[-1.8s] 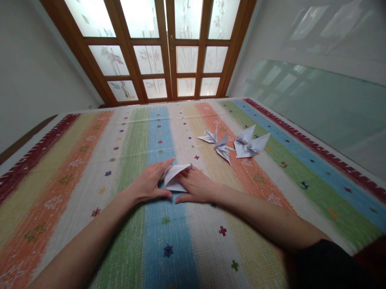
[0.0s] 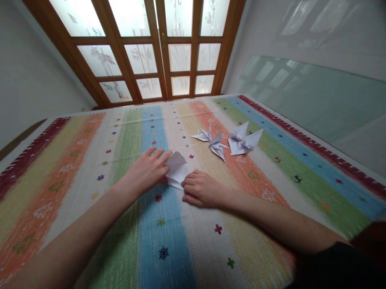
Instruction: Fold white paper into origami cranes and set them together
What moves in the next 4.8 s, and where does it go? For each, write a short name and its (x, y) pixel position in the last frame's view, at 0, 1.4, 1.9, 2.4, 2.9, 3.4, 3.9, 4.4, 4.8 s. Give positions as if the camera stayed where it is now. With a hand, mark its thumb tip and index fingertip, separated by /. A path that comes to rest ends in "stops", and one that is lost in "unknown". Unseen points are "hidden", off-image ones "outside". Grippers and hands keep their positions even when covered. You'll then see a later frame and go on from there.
partly folded white paper crane: (177, 171) (177, 167) (176, 167) (177, 166) (177, 165) (175, 176) (172, 183) stops
left hand: (165, 177)/(164, 173) (175, 170)/(174, 152) (180, 165)/(180, 153) (181, 157)/(177, 164) (179, 152)/(178, 155) (176, 154)/(177, 155) (172, 154)/(175, 162) (171, 156)/(176, 161) (171, 155)/(173, 164)
right hand: (182, 200)/(187, 195) (180, 192)/(184, 193) (178, 192)/(184, 193) (177, 192)/(184, 193) (177, 193)/(183, 193) (183, 166)/(182, 157) (173, 152)/(170, 153) (176, 150)/(172, 152) (176, 150)/(174, 154)

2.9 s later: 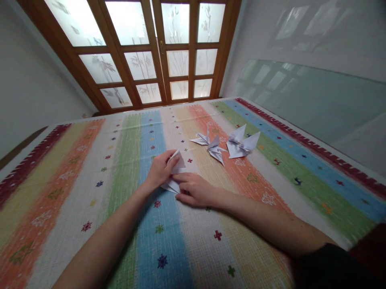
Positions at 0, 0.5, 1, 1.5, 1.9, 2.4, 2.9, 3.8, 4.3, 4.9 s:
partly folded white paper crane: (176, 170) (174, 181) (170, 189) (169, 189) (169, 189) (168, 192) (168, 195) stops
left hand: (178, 157)/(177, 160) (174, 159)/(176, 160) (170, 159)/(174, 167) (170, 161)/(175, 166) (169, 160)/(172, 169) (170, 160)/(175, 164) (170, 159)/(174, 165) (168, 160)/(173, 164) stops
right hand: (176, 198)/(183, 198) (181, 171)/(180, 162) (171, 157)/(168, 158) (175, 155)/(170, 157) (174, 155)/(173, 159) (173, 154)/(171, 158) (173, 157)/(170, 161) stops

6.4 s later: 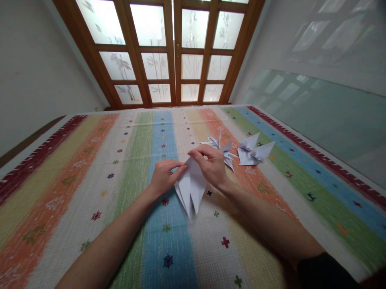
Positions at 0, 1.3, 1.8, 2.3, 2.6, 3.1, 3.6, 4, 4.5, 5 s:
partly folded white paper crane: (190, 184) (183, 180) (180, 184) (180, 179) (184, 180) (183, 179) (182, 176) (182, 176) (182, 176) (181, 187)
left hand: (187, 166)/(188, 169) (173, 194)/(180, 189) (176, 196)/(179, 190) (178, 200)/(179, 192) (178, 199)/(179, 193) (177, 197)/(175, 198) (177, 197)/(182, 194) (177, 197)/(184, 191) (177, 198)/(184, 191) (172, 178)/(171, 167)
right hand: (191, 151)/(188, 159) (200, 190)/(189, 187) (187, 191)/(184, 191) (181, 186)/(179, 186) (190, 194)/(188, 176) (183, 187)/(181, 168) (182, 183)/(179, 163) (185, 185)/(180, 165) (184, 177)/(178, 167) (184, 177)/(179, 174)

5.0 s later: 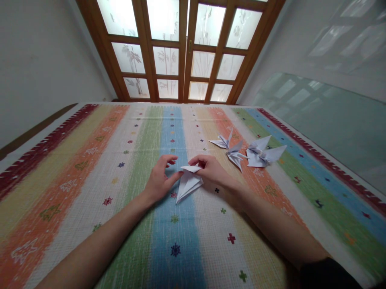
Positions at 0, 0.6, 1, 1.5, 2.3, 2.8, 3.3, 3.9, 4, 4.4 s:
partly folded white paper crane: (189, 181) (184, 191) (189, 196) (190, 196) (186, 202) (189, 200) (188, 200) (184, 204) stops
left hand: (182, 172)/(181, 161) (178, 157)/(183, 162) (182, 159)/(184, 165) (185, 160)/(188, 164) (184, 159)/(186, 168) (184, 159)/(180, 164) (181, 157)/(184, 159) (182, 158)/(186, 161) (184, 159)/(188, 161) (185, 159)/(184, 161)
right hand: (193, 172)/(188, 168) (193, 161)/(189, 155) (190, 164)/(186, 160) (188, 166)/(187, 163) (186, 168)/(184, 159) (189, 168)/(183, 159) (189, 168)/(181, 160) (189, 165)/(183, 157) (190, 163)/(184, 155) (188, 166)/(181, 160)

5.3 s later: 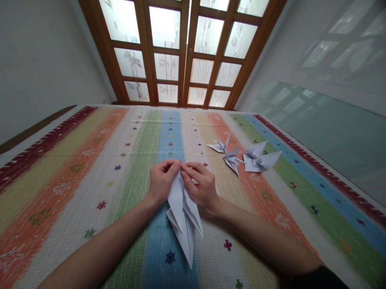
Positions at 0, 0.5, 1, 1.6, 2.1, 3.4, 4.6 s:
partly folded white paper crane: (183, 211) (172, 214) (176, 208) (176, 217) (171, 219) (179, 221) (177, 219)
right hand: (184, 173)/(176, 165) (181, 177)/(176, 168) (186, 164)/(183, 163) (185, 165)/(186, 166) (186, 165)/(186, 165) (183, 169)/(184, 166) (181, 170)/(184, 169)

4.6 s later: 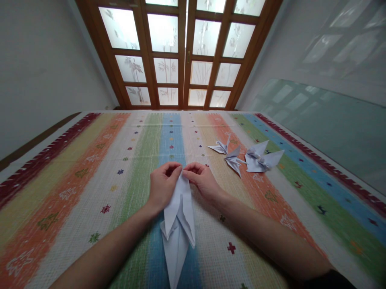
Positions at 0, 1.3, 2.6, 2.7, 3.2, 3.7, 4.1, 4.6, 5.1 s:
partly folded white paper crane: (179, 222) (179, 224) (178, 226) (177, 226) (176, 229) (182, 230) (181, 236) (179, 234) (192, 203)
left hand: (182, 168)/(183, 168) (182, 169)/(174, 172) (185, 170)/(184, 170) (185, 171)/(185, 173) (178, 167)/(180, 172) (171, 164)/(176, 167) (172, 164)/(172, 168) (168, 158)/(167, 162) (182, 170)/(185, 176)
right hand: (181, 173)/(185, 172) (182, 172)/(183, 172) (186, 172)/(183, 174) (185, 173)/(182, 175) (178, 177)/(182, 178) (177, 180)/(182, 181) (175, 182)/(179, 189) (176, 188)/(177, 193) (189, 165)/(193, 171)

